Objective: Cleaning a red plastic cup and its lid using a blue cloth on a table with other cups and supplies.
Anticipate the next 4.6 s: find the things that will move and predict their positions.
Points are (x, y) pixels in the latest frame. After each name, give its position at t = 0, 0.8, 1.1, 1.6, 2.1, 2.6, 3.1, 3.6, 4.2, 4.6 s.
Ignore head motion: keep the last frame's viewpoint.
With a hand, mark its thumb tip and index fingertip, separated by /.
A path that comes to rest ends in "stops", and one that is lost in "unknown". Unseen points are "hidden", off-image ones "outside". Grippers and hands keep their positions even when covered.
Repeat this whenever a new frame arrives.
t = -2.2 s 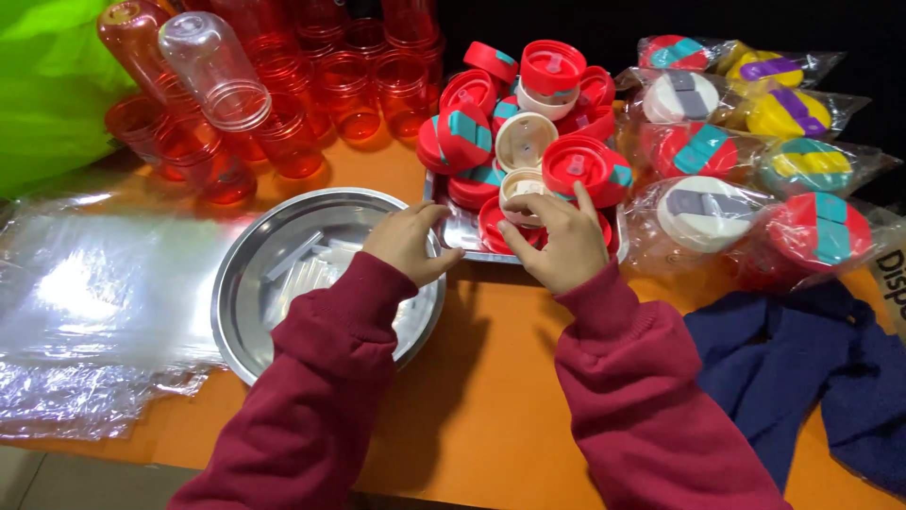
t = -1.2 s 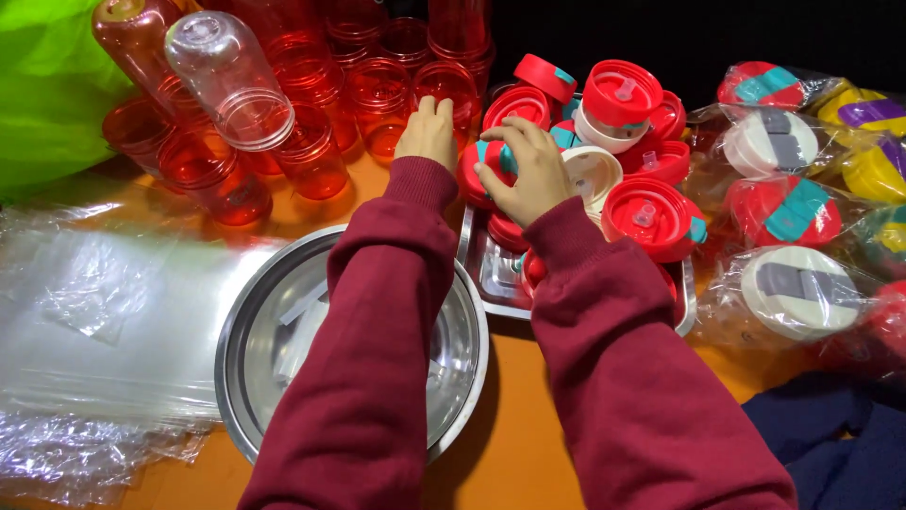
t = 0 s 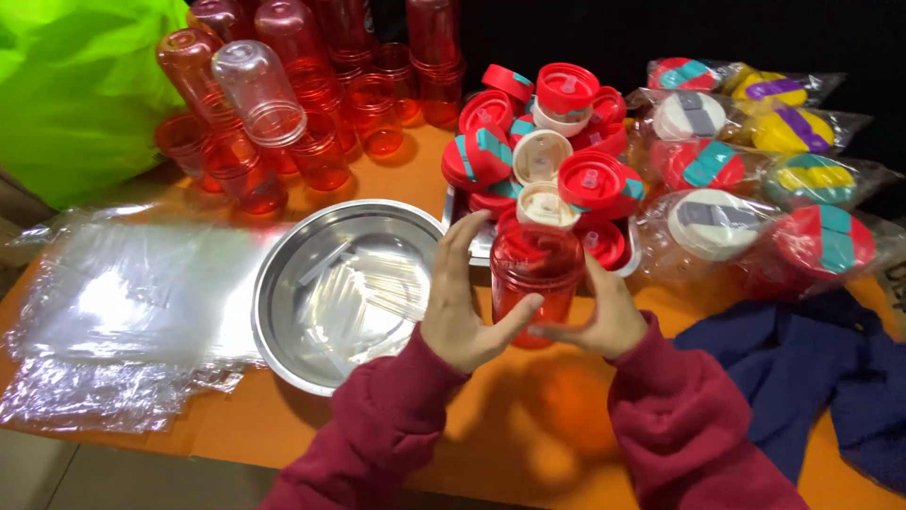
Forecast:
red translucent plastic cup: (535, 280) (499, 300) (500, 301) (527, 322) (506, 306) (491, 297) (522, 326) (524, 317) (516, 319) (518, 337)
dark blue cloth: (800, 368) (770, 347) (760, 349) (720, 337) (714, 333) (710, 326) stops
left hand: (537, 295)/(486, 209) (474, 270)/(506, 265) (475, 266)/(503, 262) (510, 285)/(523, 291) (470, 265)/(522, 275) (456, 257)/(492, 255) (502, 284)/(524, 271) (485, 285)/(498, 273) (482, 278)/(487, 289) (486, 283)/(484, 307)
right hand: (527, 333)/(544, 253) (623, 339)/(649, 311) (619, 307)/(621, 300) (506, 384)/(493, 329) (514, 411)/(489, 341) (504, 415)/(508, 327) (559, 341)/(560, 273) (501, 386)/(565, 298) (504, 381)/(525, 309) (496, 398)/(510, 345)

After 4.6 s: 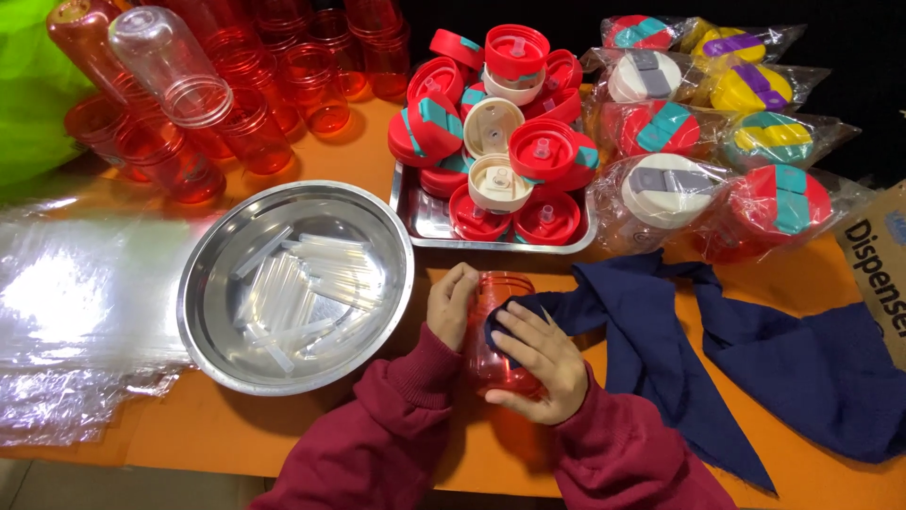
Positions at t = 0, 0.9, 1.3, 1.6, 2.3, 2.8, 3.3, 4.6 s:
red translucent plastic cup: (504, 331) (511, 354) (499, 305) (557, 312) (550, 299) (536, 284) stops
left hand: (473, 272)/(472, 297) (479, 280)/(471, 308) (435, 271)/(460, 284) (504, 285)/(529, 291) (508, 293)/(527, 297) (474, 281)/(508, 283) (509, 304)/(528, 278) (472, 271)/(510, 265)
right hand: (481, 393)/(497, 339) (485, 417)/(493, 351) (511, 351)/(513, 314) (608, 309)/(602, 291) (619, 293)/(608, 269) (504, 339)/(492, 305) (501, 396)/(511, 288) (467, 397)/(480, 308)

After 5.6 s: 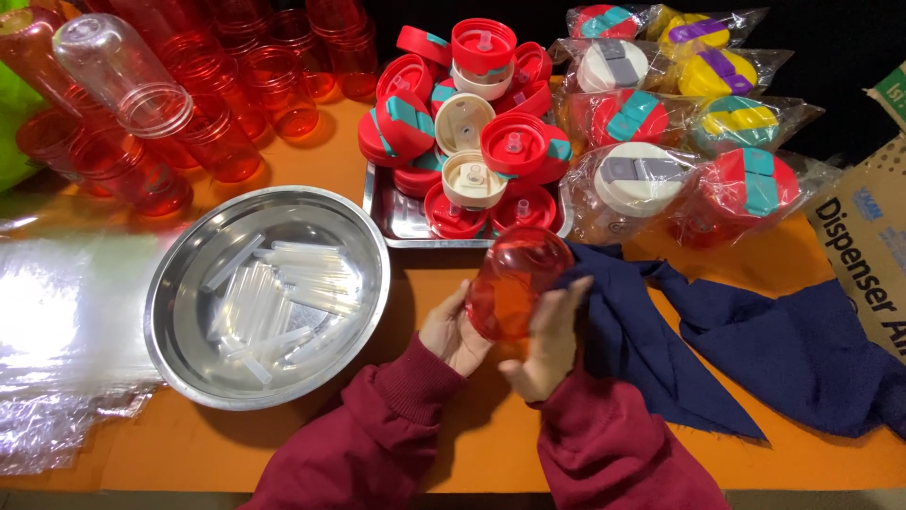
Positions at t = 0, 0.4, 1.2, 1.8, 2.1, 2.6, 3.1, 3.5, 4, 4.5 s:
red translucent plastic cup: (517, 283) (525, 301) (498, 276) (521, 310) (474, 269) (507, 297) (503, 273) (544, 312) (487, 291) (514, 317)
left hand: (467, 276)/(490, 277) (467, 270)/(499, 274) (444, 275)/(475, 290) (468, 299)/(478, 333) (415, 272)/(447, 284) (442, 280)/(472, 300) (469, 291)/(483, 305) (487, 312)/(513, 336) (480, 312)/(491, 315) (510, 359)/(510, 344)
right hand: (504, 372)/(564, 286) (601, 275)/(567, 282) (484, 348)/(463, 311) (599, 284)/(527, 267) (501, 366)/(527, 286) (623, 291)/(558, 251) (572, 312)/(505, 283) (656, 279)/(576, 252) (480, 390)/(490, 291) (582, 322)/(513, 283)

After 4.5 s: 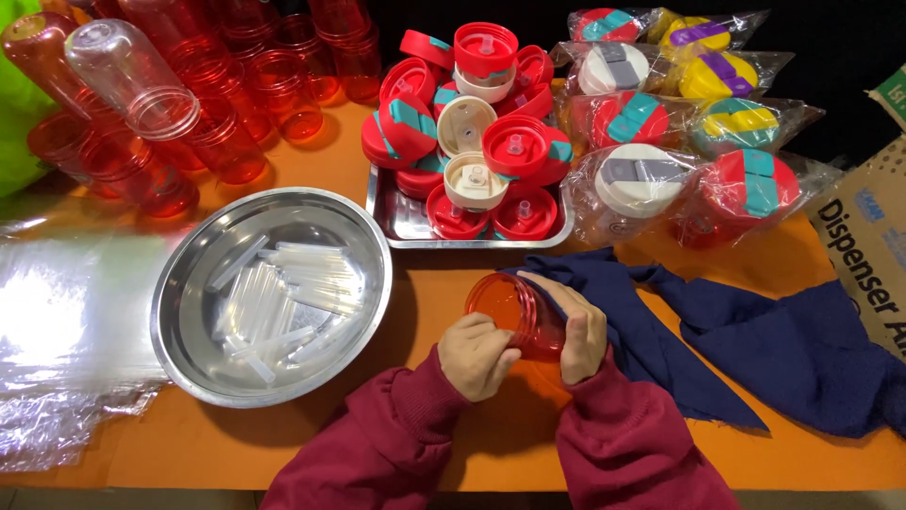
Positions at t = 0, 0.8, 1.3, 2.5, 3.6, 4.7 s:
red translucent plastic cup: (521, 315) (512, 290) (484, 284) (482, 274) (480, 283) (490, 299)
left hand: (516, 355)/(516, 341) (535, 334)/(500, 271) (516, 318)/(447, 250) (500, 300)/(450, 243) (454, 265)/(489, 251) (494, 306)/(486, 259)
right hand: (589, 319)/(519, 282) (553, 286)/(534, 268) (581, 275)/(580, 266) (591, 282)/(612, 265) (485, 396)/(470, 336) (500, 340)/(528, 275)

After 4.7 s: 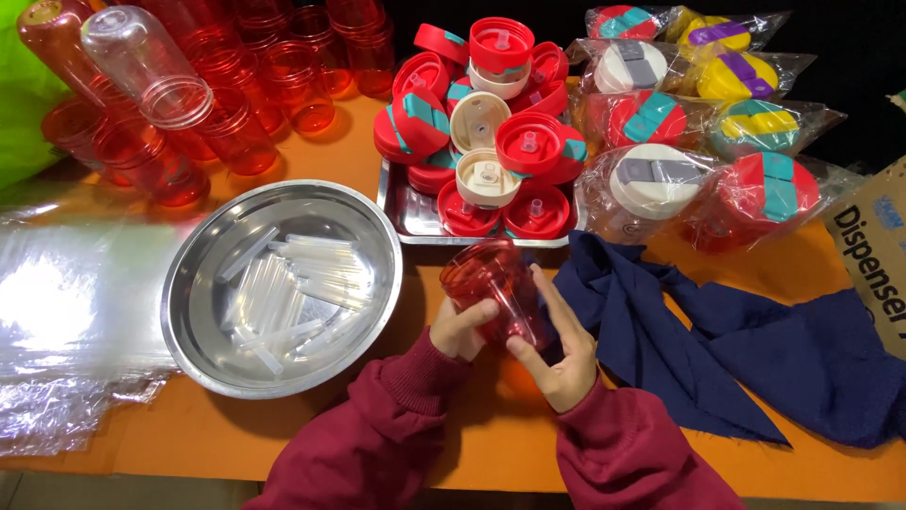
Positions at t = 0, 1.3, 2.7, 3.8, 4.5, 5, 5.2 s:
red translucent plastic cup: (498, 297) (520, 310) (512, 285) (492, 279) (523, 310) (524, 324) (525, 326)
dark blue cloth: (708, 333) (716, 332) (734, 336) (716, 343) (743, 355) stops
left hand: (503, 305)/(495, 258) (535, 353)/(529, 284) (528, 323)/(489, 247) (509, 314)/(478, 246) (513, 340)/(525, 278) (505, 347)/(536, 283) (516, 346)/(540, 291)
right hand: (508, 339)/(539, 274) (546, 326)/(569, 265) (595, 285)/(618, 267) (577, 351)/(594, 287) (506, 403)/(516, 311) (510, 368)/(567, 289) (508, 374)/(555, 299)

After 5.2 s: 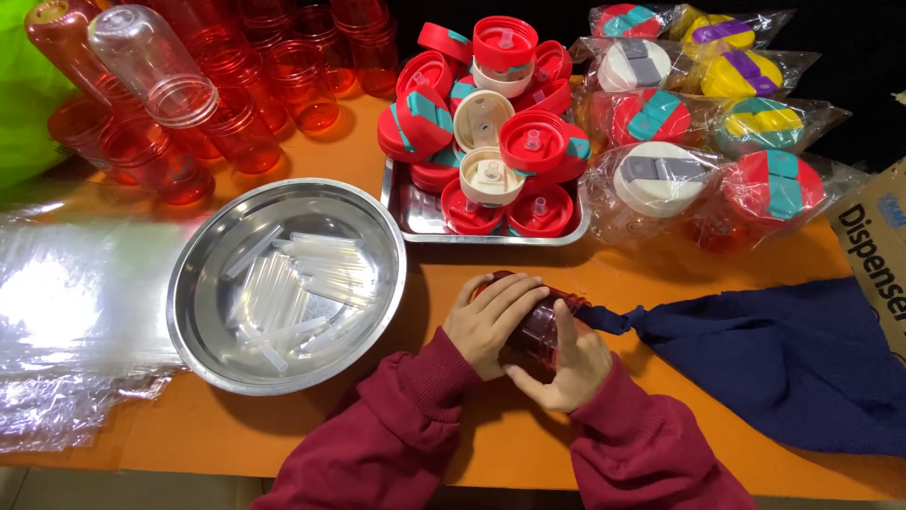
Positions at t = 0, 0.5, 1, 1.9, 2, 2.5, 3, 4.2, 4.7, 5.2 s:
red translucent plastic cup: (529, 322) (536, 318) (547, 316) (565, 313) (564, 307) (565, 317) (560, 301) (565, 319) (541, 321) (554, 322)
dark blue cloth: (750, 350) (748, 346) (757, 352) (762, 353) (761, 353) (766, 353) (762, 353) (771, 354) (770, 360) (768, 363)
left hand: (521, 342)/(546, 287) (537, 336)/(540, 284) (546, 332)/(518, 263) (546, 355)/(548, 284) (529, 343)/(519, 253) (548, 361)/(549, 296) (529, 314)/(507, 264) (531, 367)/(539, 282) (504, 289)/(501, 264) (535, 363)/(535, 285)
right hand: (513, 370)/(559, 294) (522, 348)/(533, 307) (607, 320)/(616, 248) (583, 327)/(602, 256) (580, 328)/(604, 253) (586, 322)/(610, 250) (569, 336)/(609, 250) (597, 306)/(612, 250) (551, 349)/(582, 259) (569, 312)/(590, 252)

